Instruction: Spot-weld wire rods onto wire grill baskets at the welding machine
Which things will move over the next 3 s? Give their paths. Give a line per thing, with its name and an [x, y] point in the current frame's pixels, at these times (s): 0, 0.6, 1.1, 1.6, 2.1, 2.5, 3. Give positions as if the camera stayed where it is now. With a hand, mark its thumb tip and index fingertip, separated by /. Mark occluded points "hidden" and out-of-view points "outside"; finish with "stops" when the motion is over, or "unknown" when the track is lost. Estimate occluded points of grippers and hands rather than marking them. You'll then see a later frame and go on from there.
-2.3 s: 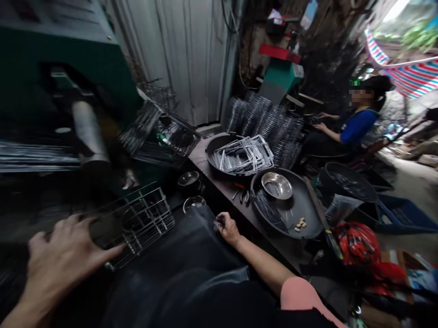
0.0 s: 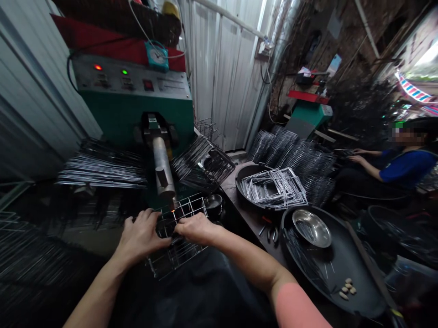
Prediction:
wire grill basket: [177, 235] [175, 225] [170, 221] [165, 219] [167, 250] [138, 269] [143, 259]
short wire rods: [175, 224] [183, 225] [229, 241] [235, 237] [199, 244] [179, 244] [175, 246]
left hand: [166, 234]/[163, 216] [165, 222]/[159, 206] [165, 212]/[157, 204] [152, 230]/[128, 216] [150, 256]/[132, 226] [163, 256]/[162, 227] [161, 254]/[163, 226]
right hand: [181, 234]/[178, 234] [182, 232]/[178, 222] [222, 240]/[225, 243] [231, 239]/[232, 239] [198, 257]/[192, 250] [172, 248]/[167, 249] [176, 253]/[169, 250]

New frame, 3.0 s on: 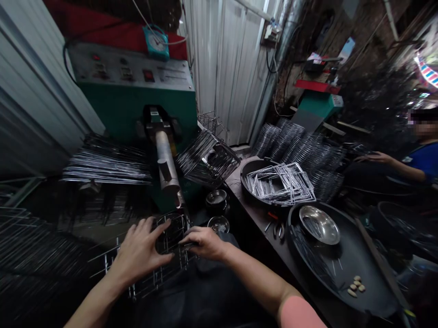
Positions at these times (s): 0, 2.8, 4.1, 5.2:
wire grill basket: hidden hidden [186, 242] [183, 233]
short wire rods: hidden [301, 239] [183, 243] [181, 227]
right hand: [183, 249]/[176, 246] [303, 243]/[300, 245] [191, 245]/[186, 246] [188, 236]/[184, 235]

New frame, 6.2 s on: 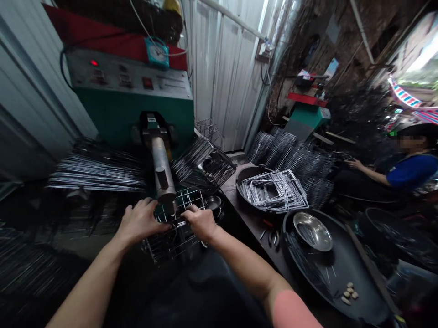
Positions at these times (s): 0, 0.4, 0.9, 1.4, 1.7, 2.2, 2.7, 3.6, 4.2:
wire grill basket: [174, 226] [172, 225] [182, 213] [167, 248] [132, 271] [137, 277] [136, 268] [142, 262] [151, 246]
short wire rods: [181, 217] [178, 214] [223, 221] [228, 241] [210, 249] [179, 253] [173, 251] [175, 238] hidden
left hand: [166, 223]/[161, 208] [164, 216]/[162, 202] [161, 227]/[144, 204] [146, 259]/[133, 225] [158, 267]/[157, 234] [159, 262]/[161, 234] [158, 258]/[162, 230] [161, 241]/[164, 216] [162, 224]/[158, 205]
right hand: [187, 219]/[180, 217] [182, 214]/[178, 215] [221, 222]/[222, 221] [225, 242]/[227, 241] [209, 259]/[206, 252] [178, 256]/[171, 260] [175, 259]/[165, 255] [179, 241]/[170, 239] [200, 248]/[200, 240]

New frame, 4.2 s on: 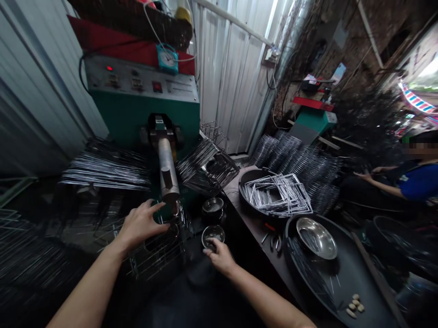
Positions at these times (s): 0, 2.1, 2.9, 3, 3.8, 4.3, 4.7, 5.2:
wire grill basket: hidden [165, 240] [178, 253] [178, 253] [181, 246] [181, 239] [178, 228] [176, 223]
short wire rods: hidden hidden [175, 250] [177, 248] [179, 245] [177, 232] [177, 223] [218, 244]
left hand: [165, 223]/[162, 204] [143, 257]/[133, 230] [166, 268]/[159, 238] [167, 266]/[161, 236] [168, 254]/[161, 227] [167, 240]/[162, 217] [168, 229]/[160, 211] [170, 221]/[159, 207]
right hand: [201, 249]/[202, 241] [280, 241]/[283, 240] [184, 262]/[178, 261] [184, 262]/[180, 261] [184, 255]/[180, 253] [181, 239]/[178, 238] [181, 228]/[178, 228] [214, 247]/[212, 247]

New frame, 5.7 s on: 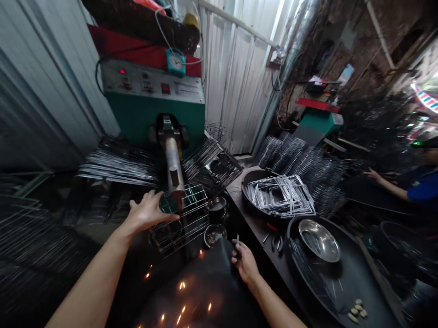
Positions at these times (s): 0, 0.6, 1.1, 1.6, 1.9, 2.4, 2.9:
wire grill basket: [178, 219] [176, 219] [154, 259] [136, 272] [141, 262] [143, 256] [149, 247]
short wire rods: [237, 242] [228, 256] [201, 254] [180, 252] [179, 248] [180, 236] [179, 223]
right hand: [233, 243]/[233, 242] [227, 259]/[226, 257] [201, 263]/[195, 257] [176, 263]/[170, 252] [181, 252]/[172, 248] [182, 240]/[174, 238] [182, 229]/[175, 227]

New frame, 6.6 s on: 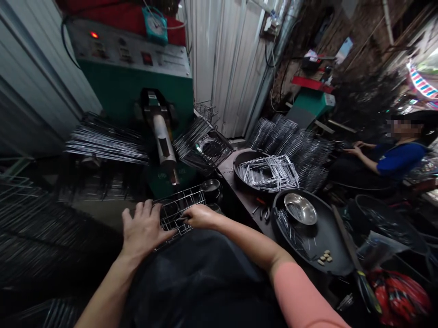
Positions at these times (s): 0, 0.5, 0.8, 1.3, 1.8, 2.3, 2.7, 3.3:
wire grill basket: [177, 215] [178, 218] [179, 218] [180, 210] [178, 204] [176, 198] [175, 195] [174, 190]
short wire rods: [182, 217] [178, 217] [177, 219] [177, 211] [176, 200] [176, 191] [183, 188] [181, 182]
left hand: [172, 225]/[161, 205] [173, 226]/[163, 205] [171, 224]/[163, 204] [171, 213]/[164, 195] [169, 202]/[165, 187] [169, 195]/[164, 182] [168, 192]/[163, 178] [167, 187]/[163, 176]
right hand: [185, 222]/[181, 223] [184, 221]/[179, 222] [182, 227]/[178, 224] [183, 215]/[179, 216] [181, 204]/[177, 204] [178, 195]/[176, 196] [189, 190]/[185, 191] [187, 184]/[184, 185]

